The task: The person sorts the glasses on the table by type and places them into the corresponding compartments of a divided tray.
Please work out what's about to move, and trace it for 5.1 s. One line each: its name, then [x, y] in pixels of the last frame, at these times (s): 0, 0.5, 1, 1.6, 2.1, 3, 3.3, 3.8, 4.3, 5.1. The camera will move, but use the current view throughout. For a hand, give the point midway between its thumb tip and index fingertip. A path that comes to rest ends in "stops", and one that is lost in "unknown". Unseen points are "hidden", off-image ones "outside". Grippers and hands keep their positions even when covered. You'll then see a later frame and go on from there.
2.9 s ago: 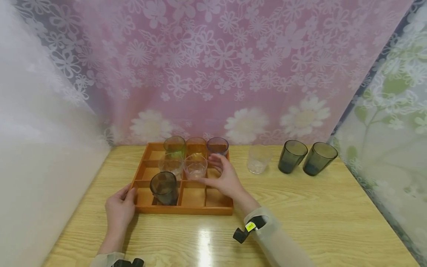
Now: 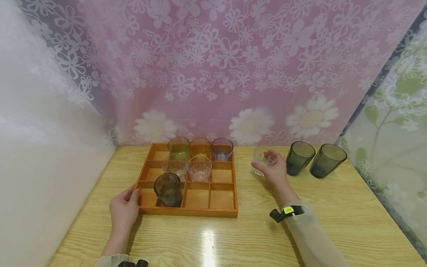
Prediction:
clear glass: [263, 161] [259, 163] [245, 163] [229, 165] [223, 166] [224, 169] stops
right hand: [264, 156] [260, 156] [245, 158] [229, 161] [222, 164] [224, 166] [226, 166] [239, 167] [261, 169] [293, 172]

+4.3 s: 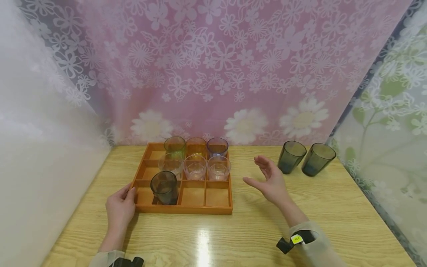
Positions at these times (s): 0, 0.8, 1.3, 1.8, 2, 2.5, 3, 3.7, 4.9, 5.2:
tall dark gray glass: [291, 157] [291, 157] [291, 157] [291, 157] [291, 157] [291, 156] [289, 158] [267, 167] [213, 176] [203, 177]
right hand: [255, 167] [285, 170] [301, 168] [297, 159] [292, 156] [290, 152] [286, 153] [262, 163] [207, 175] [198, 176]

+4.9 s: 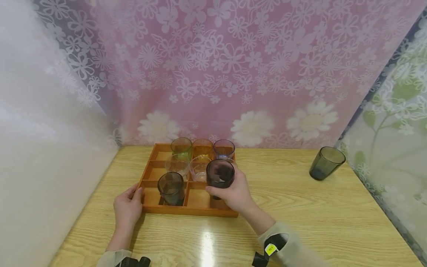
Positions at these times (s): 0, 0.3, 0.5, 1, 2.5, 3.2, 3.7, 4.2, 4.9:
tall dark gray glass: [220, 178] [210, 179] [205, 181] [200, 185] [198, 190] stops
right hand: [214, 176] [205, 178] [200, 179] [195, 183] [213, 187] [256, 179] [289, 178] [317, 177] [335, 168]

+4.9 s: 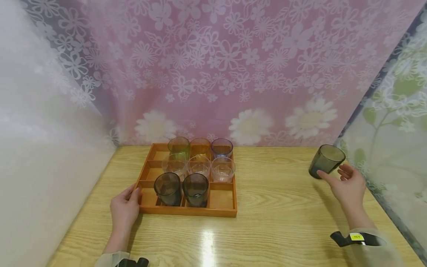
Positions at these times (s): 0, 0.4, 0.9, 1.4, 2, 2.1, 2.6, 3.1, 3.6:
tall dark gray glass: [326, 161] [326, 161] [325, 160] [321, 158] [299, 155] [294, 156] [266, 164] [240, 176] [228, 181]
right hand: [335, 166] [327, 160] [322, 156] [318, 154] [295, 153] [289, 155] [259, 164] [235, 176] [223, 181]

